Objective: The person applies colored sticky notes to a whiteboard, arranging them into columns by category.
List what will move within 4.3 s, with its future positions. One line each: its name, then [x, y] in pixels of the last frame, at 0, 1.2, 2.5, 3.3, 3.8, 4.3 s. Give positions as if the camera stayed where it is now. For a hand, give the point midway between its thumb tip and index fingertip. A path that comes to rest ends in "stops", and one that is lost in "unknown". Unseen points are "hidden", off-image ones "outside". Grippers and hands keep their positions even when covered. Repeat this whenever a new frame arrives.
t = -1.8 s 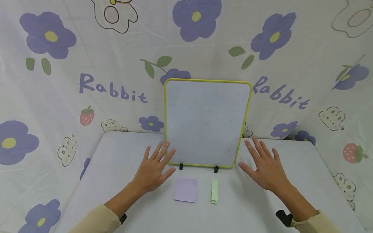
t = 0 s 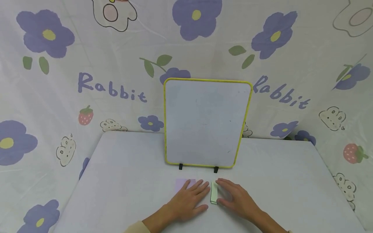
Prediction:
narrow green sticky note: [214, 192] [214, 191] [214, 189] [214, 187] [215, 184] [216, 183]
right hand: [217, 184] [217, 187] [217, 186] [217, 185] [219, 178] [219, 175]

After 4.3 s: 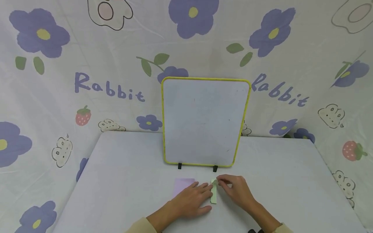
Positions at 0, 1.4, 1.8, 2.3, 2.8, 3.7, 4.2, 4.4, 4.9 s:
narrow green sticky note: [215, 182] [215, 133] [223, 116] [227, 108] [226, 110] [226, 109] [227, 109] [226, 110] [225, 115]
left hand: [212, 193] [211, 192] [212, 192] [211, 192] [213, 190] [217, 119] [222, 117] stops
right hand: [218, 174] [221, 137] [227, 122] [230, 115] [228, 116] [226, 116] [227, 116] [226, 117] [225, 113]

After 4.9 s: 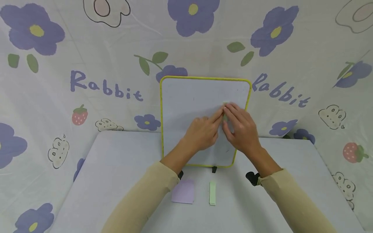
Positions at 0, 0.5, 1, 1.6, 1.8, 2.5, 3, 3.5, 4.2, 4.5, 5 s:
narrow green sticky note: [225, 115] [225, 110] [225, 105] [226, 105] [226, 105] [225, 113] stops
left hand: [220, 120] [220, 123] [220, 125] [220, 126] [219, 126] [211, 154] [209, 178] [208, 186] stops
right hand: [224, 114] [222, 111] [221, 115] [220, 118] [220, 118] [220, 155] [218, 181] [214, 189] stops

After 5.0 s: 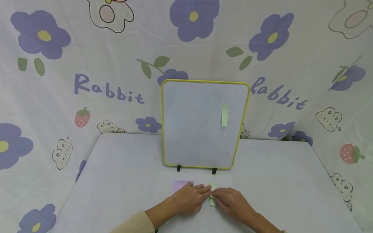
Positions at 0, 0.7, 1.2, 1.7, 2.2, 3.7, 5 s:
narrow green sticky note: [213, 190] [213, 190] [217, 184] [221, 149] [219, 142] stops
left hand: [209, 189] [209, 189] [208, 188] [208, 188] [208, 188] [215, 142] [215, 143]
right hand: [213, 189] [216, 190] [220, 180] [222, 153] [220, 147] [220, 145] [223, 141]

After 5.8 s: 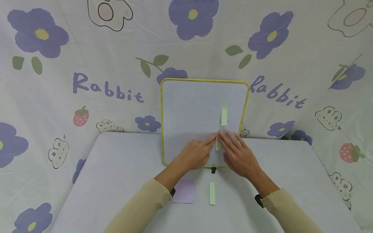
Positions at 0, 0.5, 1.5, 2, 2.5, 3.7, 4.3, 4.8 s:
left hand: [214, 142] [212, 142] [211, 145] [203, 151] [189, 171] [178, 182] stops

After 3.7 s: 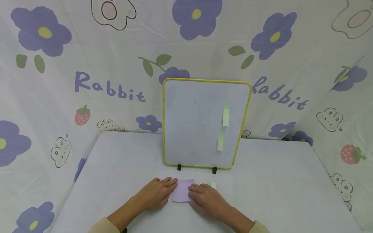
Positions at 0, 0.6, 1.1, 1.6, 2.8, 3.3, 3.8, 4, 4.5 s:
square purple sticky note: [183, 190] [183, 190] [184, 188] [184, 185] [183, 185] [184, 184] [183, 184] [183, 184] [184, 181]
right hand: [193, 191] [193, 190] [193, 189] [195, 186] [194, 181] [195, 180] [195, 181] [194, 181] [196, 175]

